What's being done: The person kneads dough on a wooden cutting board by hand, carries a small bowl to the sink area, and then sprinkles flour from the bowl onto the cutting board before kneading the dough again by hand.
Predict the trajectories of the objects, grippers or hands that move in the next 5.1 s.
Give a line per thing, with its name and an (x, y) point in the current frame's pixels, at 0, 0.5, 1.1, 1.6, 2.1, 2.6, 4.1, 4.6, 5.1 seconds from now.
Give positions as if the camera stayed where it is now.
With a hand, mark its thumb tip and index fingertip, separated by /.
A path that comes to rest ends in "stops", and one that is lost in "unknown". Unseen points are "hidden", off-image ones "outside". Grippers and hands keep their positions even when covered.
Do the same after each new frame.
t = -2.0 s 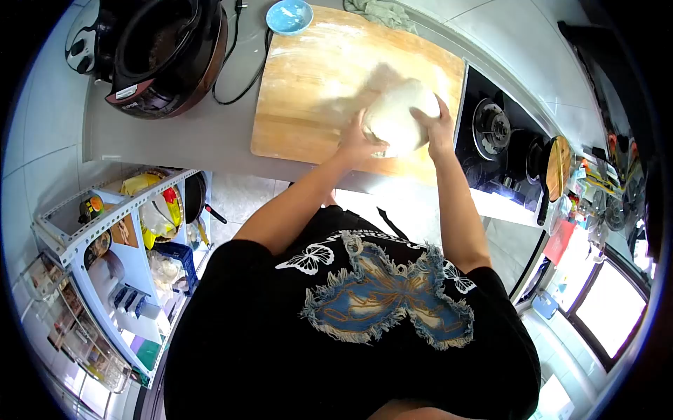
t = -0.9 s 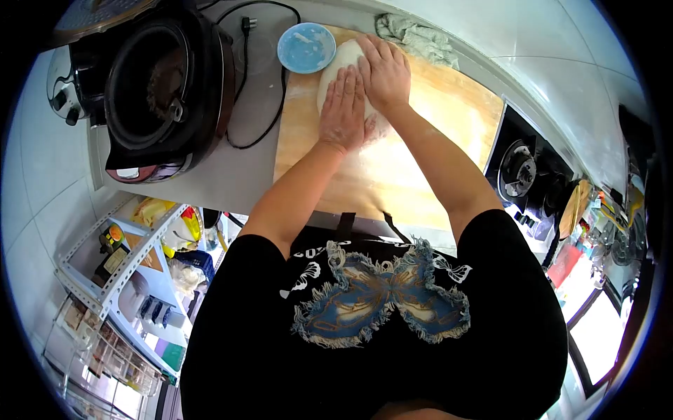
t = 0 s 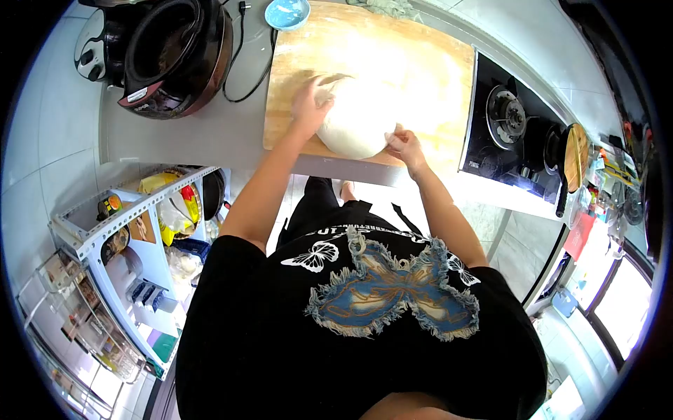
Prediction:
ball of white dough: (355, 118) (468, 161) stops
small blue bowl: (287, 13) (287, 13) (433, 96) (540, 309) (550, 310) (565, 302) (598, 270) (595, 262) (592, 254)
white plastic flour bag: hidden hidden (596, 239) (596, 239) (596, 239) (596, 239) (589, 259) (586, 255) (589, 252)
left hand: (334, 99)/(324, 83) (300, 48)/(291, 51) (401, 102)/(393, 88) (520, 279)/(521, 268) (536, 290)/(534, 285) (556, 289)/(552, 284) (591, 255)/(597, 236) (585, 252)/(588, 238) (591, 247)/(596, 235)
right hand: (382, 133)/(392, 133) (404, 126)/(408, 115) (511, 257)/(510, 245) (540, 305)/(532, 285) (539, 307)/(538, 296) (555, 300)/(554, 292) (598, 270)/(596, 268) (598, 268)/(597, 266) (588, 247)/(587, 248)

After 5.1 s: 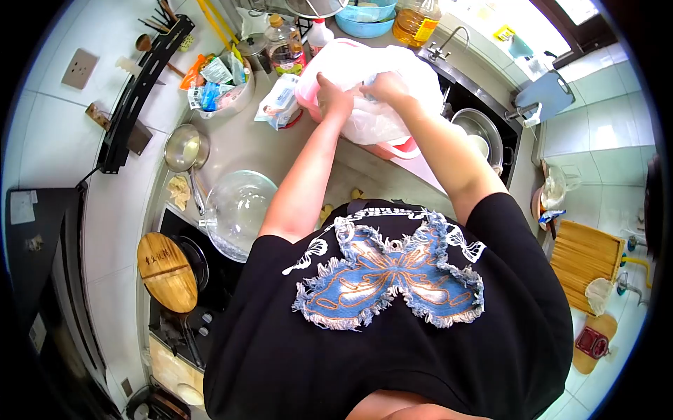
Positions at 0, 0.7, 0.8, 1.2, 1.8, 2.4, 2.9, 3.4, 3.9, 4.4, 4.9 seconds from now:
small blue bowl: (368, 88) (384, 89) (387, 89) (397, 90) (406, 107) (484, 149) (505, 215) (482, 196) (313, 239) (209, 377) (197, 391)
white plastic flour bag: (373, 89) (379, 94) (380, 95) (404, 97) (392, 96) (397, 104) (391, 69) (374, 81) (321, 124) (321, 124) hidden
left hand: (348, 94)/(315, 75) (348, 97)/(318, 75) (351, 95)/(316, 72) (376, 87)/(335, 51) (368, 79)/(329, 51) (375, 189)/(386, 179) (390, 82)/(397, 65) (375, 117)/(372, 93) (259, 321)/(254, 317) (263, 410)/(260, 408) outside
right hand: (359, 93)/(373, 82) (361, 79)/(369, 63) (373, 76)/(379, 64) (412, 92)/(403, 95) (419, 118)/(408, 111) (497, 173)/(485, 160) (507, 241)/(499, 226) (489, 217)/(483, 201) (334, 247)/(325, 234) (214, 377)/(214, 371) (196, 389)/(198, 386)

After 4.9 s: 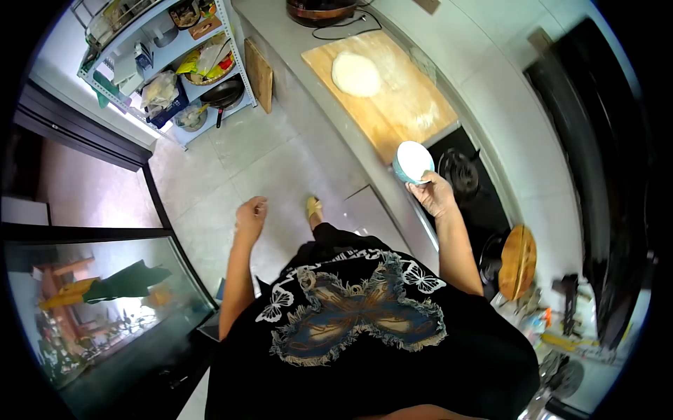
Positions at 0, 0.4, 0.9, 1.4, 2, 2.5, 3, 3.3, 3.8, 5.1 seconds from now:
ball of white dough: (356, 75) (356, 75) (356, 75) (356, 75) (356, 75) (339, 67) (353, 68) (335, 46) (308, 29) (342, 35)
small blue bowl: (412, 163) (392, 69) (371, 36) (371, 18) (364, 11) stops
left hand: (264, 204)/(263, 199) (228, 120)/(228, 117) (228, 57)/(232, 55) (242, 59)/(245, 58) (262, 45)/(266, 44) (327, 39)/(325, 44) (351, 56)/(359, 43) (330, 34)/(331, 31) (295, 23)/(293, 20) (338, 23)/(342, 13)
right hand: (424, 176)/(418, 172) (399, 81)/(398, 83) (373, 45)/(375, 49) (374, 25)/(376, 24) (367, 16)/(369, 15) (391, 75)/(393, 78) (374, 94)/(377, 96) (395, 93)/(400, 95) (374, 68)/(381, 62) (372, 48)/(363, 46)

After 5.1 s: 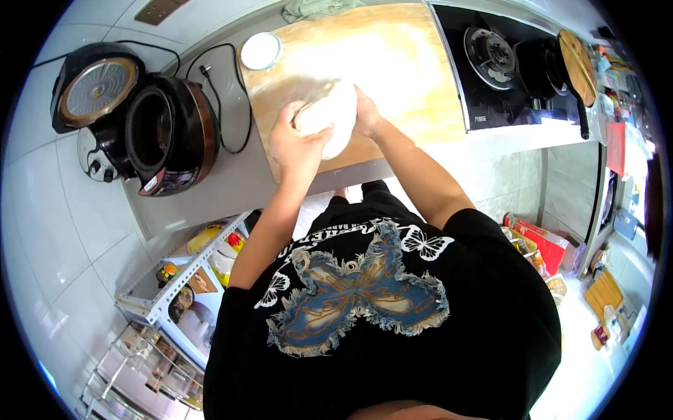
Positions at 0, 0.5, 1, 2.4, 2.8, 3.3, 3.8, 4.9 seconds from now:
ball of white dough: (329, 119) (352, 90) (348, 90) (340, 107) (340, 107) (347, 120) (326, 107) (323, 113)
large wooden cutting board: (352, 86) (352, 86) (352, 86) (350, 96) (351, 104) stops
left hand: (326, 126)/(299, 109) (330, 94)/(313, 82) (360, 112)/(353, 79) (275, 171)/(273, 178) (277, 177)/(271, 179) (320, 134)/(326, 140) (312, 57)/(337, 69) (339, 122)/(318, 93)
right hand: (350, 80)/(330, 85) (374, 79)/(381, 61) (356, 94)/(357, 67) (458, 131)/(460, 131) (446, 116)/(452, 109) (362, 109)/(381, 87) (348, 145)/(335, 128) (332, 92)/(331, 84)

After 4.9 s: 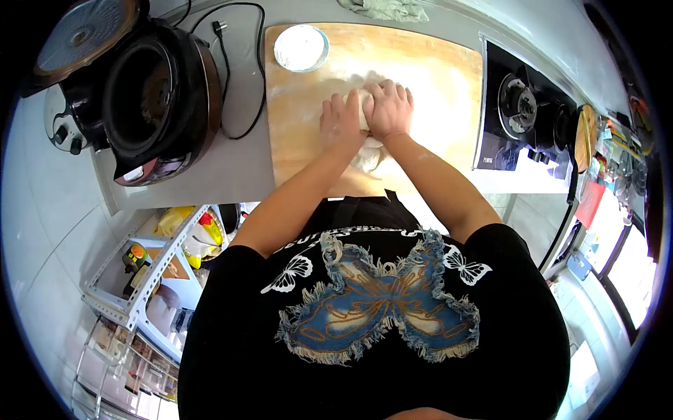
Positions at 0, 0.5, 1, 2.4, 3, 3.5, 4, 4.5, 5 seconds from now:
ball of white dough: (365, 126) (377, 117) (368, 156) (365, 114) (381, 109) (381, 122) (373, 86) (367, 124) (381, 160)
left hand: (367, 132)/(355, 94) (378, 105)/(374, 82) (374, 171)/(356, 131) (374, 138)/(340, 112) (392, 114)/(374, 91) (395, 144)/(357, 110) (380, 83)/(344, 65) (370, 85)/(339, 70) (394, 182)/(387, 146)
right hand: (370, 98)/(370, 88) (386, 52)/(378, 54) (375, 141)/(375, 127) (372, 100)/(368, 90) (372, 54)/(368, 56) (388, 111)/(385, 96) (371, 40)/(375, 39) (410, 120)/(408, 115) (397, 134)/(394, 129)

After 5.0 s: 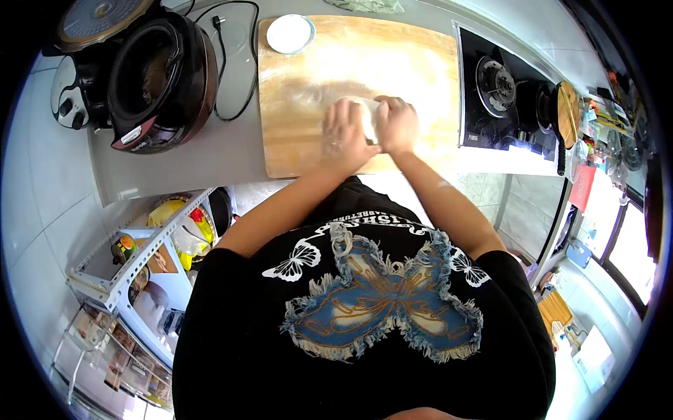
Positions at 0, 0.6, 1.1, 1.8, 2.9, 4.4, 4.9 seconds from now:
ball of white dough: (366, 120) (358, 91) (373, 118) (359, 87) (365, 84) (352, 116) (357, 86)
left hand: (381, 151)/(372, 114) (354, 81)/(342, 63) (394, 141)/(381, 120) (355, 81)/(336, 67) (374, 101)/(344, 89) (354, 135)/(336, 99) (354, 81)/(341, 67)
right hand: (381, 104)/(378, 102) (364, 52)/(366, 50) (384, 94)/(384, 94) (355, 42)/(359, 45) (362, 58)/(367, 49) (357, 107)/(360, 94) (360, 45)/(362, 48)

